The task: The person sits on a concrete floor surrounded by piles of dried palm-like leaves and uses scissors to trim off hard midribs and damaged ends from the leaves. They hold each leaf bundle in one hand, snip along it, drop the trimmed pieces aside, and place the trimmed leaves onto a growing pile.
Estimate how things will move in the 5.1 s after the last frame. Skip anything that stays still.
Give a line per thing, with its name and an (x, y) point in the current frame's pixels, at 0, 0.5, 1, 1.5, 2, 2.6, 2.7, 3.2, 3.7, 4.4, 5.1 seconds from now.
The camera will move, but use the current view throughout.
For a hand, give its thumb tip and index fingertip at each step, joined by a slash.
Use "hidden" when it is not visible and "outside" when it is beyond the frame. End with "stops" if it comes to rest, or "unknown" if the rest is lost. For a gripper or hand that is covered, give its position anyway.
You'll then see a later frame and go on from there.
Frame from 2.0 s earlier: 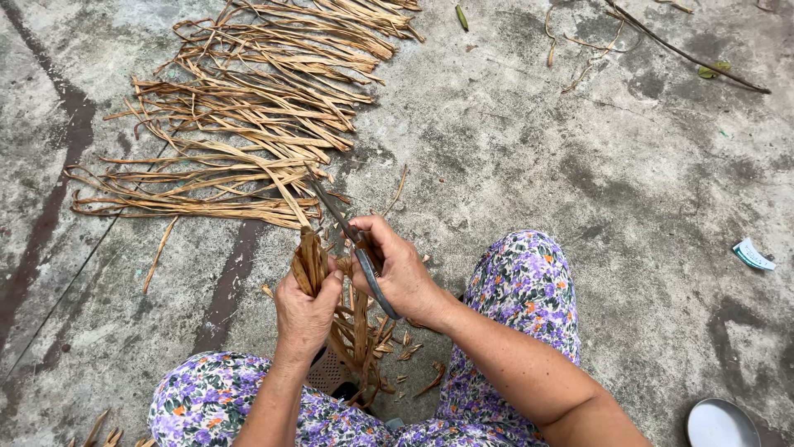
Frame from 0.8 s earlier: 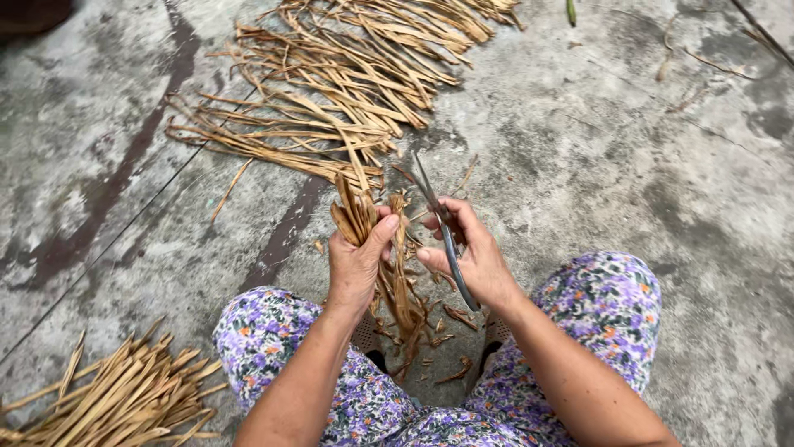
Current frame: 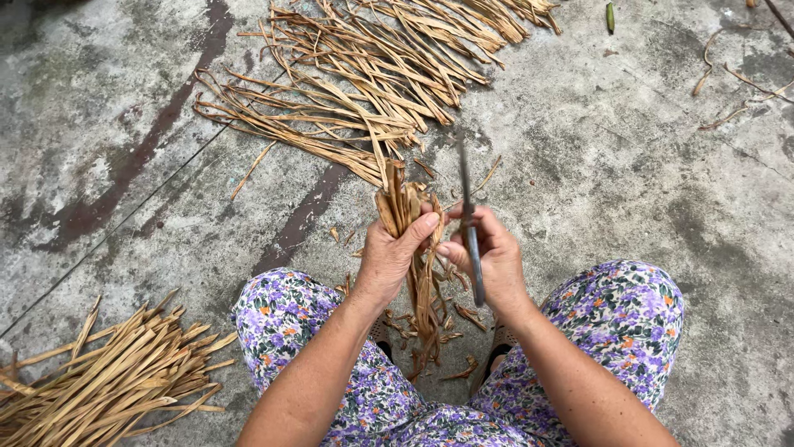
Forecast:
large metal scissors: (469, 217) (483, 206) (511, 192) (512, 186) (512, 190) (530, 190) (516, 196) (507, 199) (511, 195) (473, 231) (476, 203)
bundle of dried tan leaves: (412, 248) (430, 249) (445, 258) (440, 261) (420, 248) (420, 254) (438, 257) (439, 255) (436, 258) (402, 246) (411, 250)
left hand: (429, 220)/(430, 214) (448, 225)/(449, 221) (468, 248)/(467, 231) (440, 234)/(459, 241) (420, 216)/(423, 212) (423, 223)/(419, 222) (453, 238)/(451, 227) (455, 237)/(452, 217) (449, 233)/(449, 225) (424, 225)/(420, 219) (424, 232)/(420, 227)
right hand: (437, 248)/(447, 218) (456, 227)/(472, 192) (473, 214)/(489, 181) (474, 213)/(484, 182) (474, 213)/(486, 182) (491, 209)/(507, 180) (473, 216)/(492, 184) (464, 228)/(482, 189) (473, 223)/(486, 182) (455, 269)/(458, 217) (449, 236)/(458, 202)

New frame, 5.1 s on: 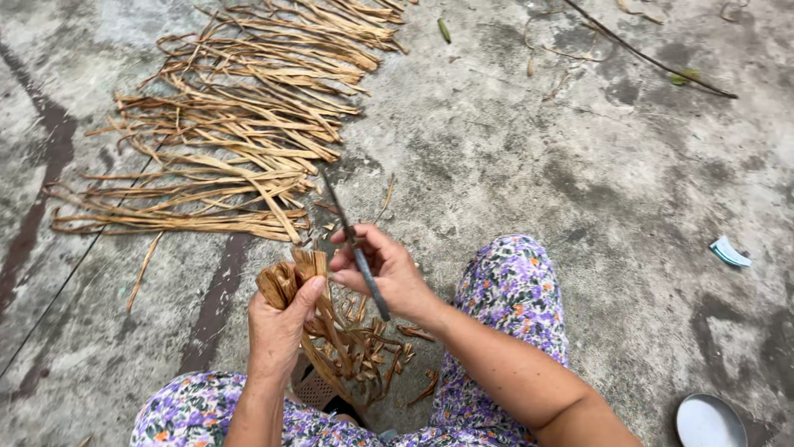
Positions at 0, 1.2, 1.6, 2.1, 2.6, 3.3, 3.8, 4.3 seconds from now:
large metal scissors: (351, 240) (361, 241) (372, 235) (380, 234) (385, 227) (344, 274) (343, 279) (351, 257)
bundle of dried tan leaves: (310, 304) (324, 298) (323, 305) (328, 306) (339, 310) (310, 306) (306, 309) (323, 306)
left hand: (317, 282)/(313, 278) (314, 264)/(314, 259) (318, 265)/(322, 261) (335, 269)/(335, 265) (355, 275)/(350, 265) (313, 267)/(307, 261) (310, 269)/(306, 265) (331, 268)/(326, 258)
right hand: (335, 280)/(335, 244) (338, 277)/(339, 246) (350, 269)/(350, 234) (350, 266)/(355, 230) (357, 256)/(362, 226) (328, 317)/(334, 256) (329, 317)/(332, 273) (335, 290)/(331, 259)

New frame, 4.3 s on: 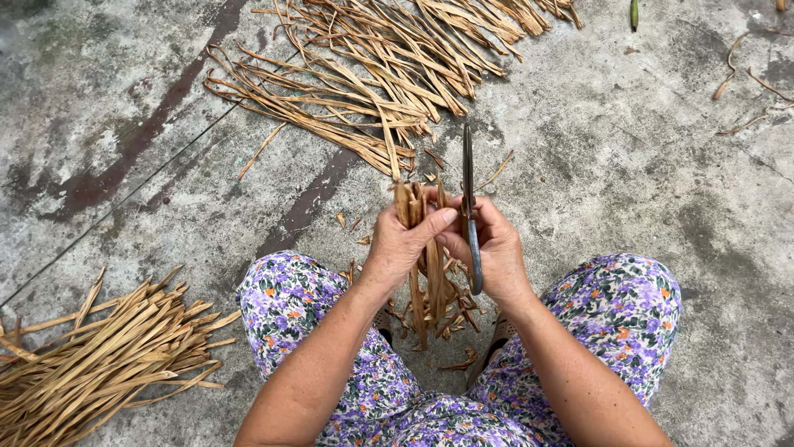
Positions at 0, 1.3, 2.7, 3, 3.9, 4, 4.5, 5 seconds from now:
large metal scissors: (469, 211) (512, 196) (491, 202) (519, 194) (457, 222) (457, 222) (476, 211) (441, 226)
bundle of dried tan leaves: (422, 246) (442, 255) (430, 248) (442, 256) (419, 240) (418, 241) (428, 242) (410, 216)
left hand: (444, 213)/(441, 202) (454, 231)/(456, 226) (439, 228)/(436, 222) (454, 227)/(452, 218) (431, 203)/(431, 193) (432, 202)/(432, 194) (442, 208)/(440, 198) (413, 189)/(426, 173)
right hand: (440, 236)/(449, 205) (471, 222)/(481, 190) (461, 222)/(471, 191) (472, 214)/(487, 185) (432, 253)/(448, 213) (432, 253)/(446, 215) (445, 235)/(456, 205) (414, 258)/(431, 210)

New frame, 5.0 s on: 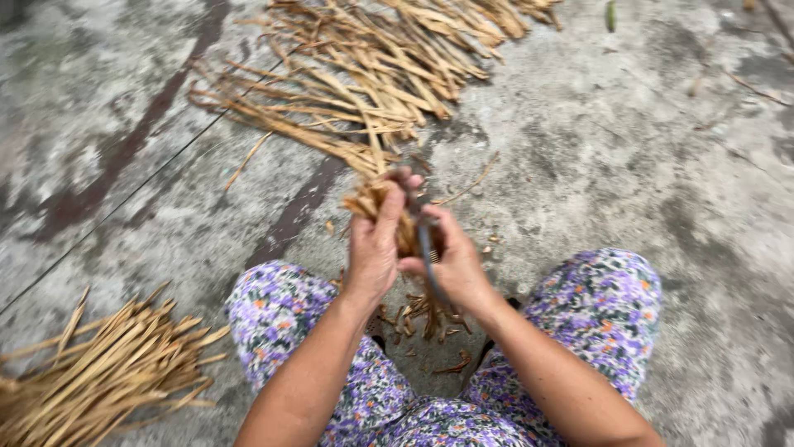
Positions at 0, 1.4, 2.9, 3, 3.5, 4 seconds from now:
large metal scissors: (423, 230) (425, 287) (487, 203) (485, 206) (504, 197) (499, 201)
bundle of dried tan leaves: (391, 221) (367, 178) (364, 202) (366, 204) (364, 205) (368, 209)
left hand: (393, 194)/(405, 177) (349, 106)/(365, 98) (392, 200)/(397, 183) (397, 207)/(400, 182) (395, 203)/(400, 187) (402, 209)/(406, 191)
right hand: (397, 263)/(413, 214) (413, 304)/(406, 276) (474, 248)/(486, 188) (475, 251)/(486, 194) (483, 245)/(492, 190) (476, 242)/(486, 197)

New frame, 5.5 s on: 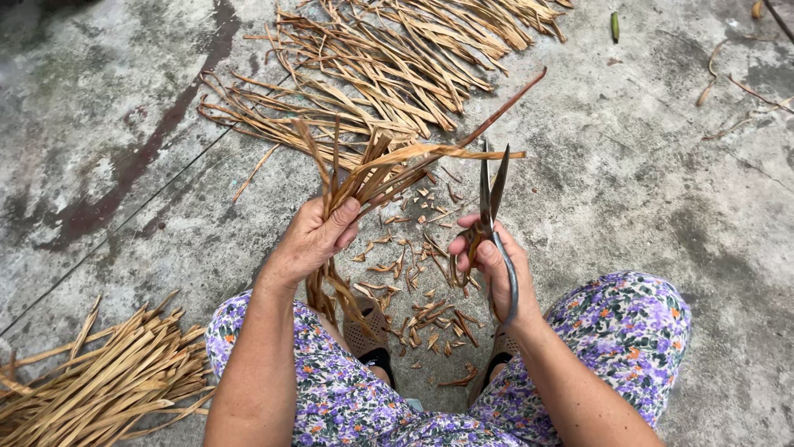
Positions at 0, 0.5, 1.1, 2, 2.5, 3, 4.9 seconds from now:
large metal scissors: (486, 228) (522, 221) (488, 229) (473, 241) (492, 232) (416, 241) hidden
bundle of dried tan leaves: (333, 217) (331, 219) (339, 228) (341, 223) (346, 220) (379, 215) (38, 412)
left hand: (356, 201)/(375, 210) (351, 203)/(367, 215) (377, 225)/(390, 223) (380, 209)/(390, 213) (378, 204)/(391, 210) (393, 209)/(398, 206) (211, 353)/(216, 352)
right hand: (484, 244)/(463, 224) (507, 231)/(499, 219) (470, 261)/(474, 232) (452, 277)/(461, 238) (461, 258)/(471, 233) (391, 276)/(413, 236) (493, 186)/(488, 188)

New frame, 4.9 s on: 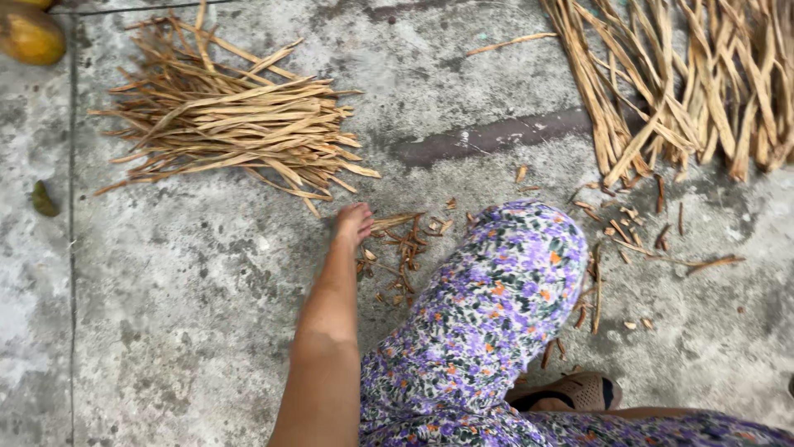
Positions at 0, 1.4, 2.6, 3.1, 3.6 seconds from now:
bundle of dried tan leaves: (586, 68) (618, 42) outside (753, 417) (717, 344)
left hand: (373, 190)/(373, 191) (670, 88)/(667, 84) outside outside/(793, 427) (769, 386)/(771, 374)
right hand: outside/(793, 317) outside outside outside outside

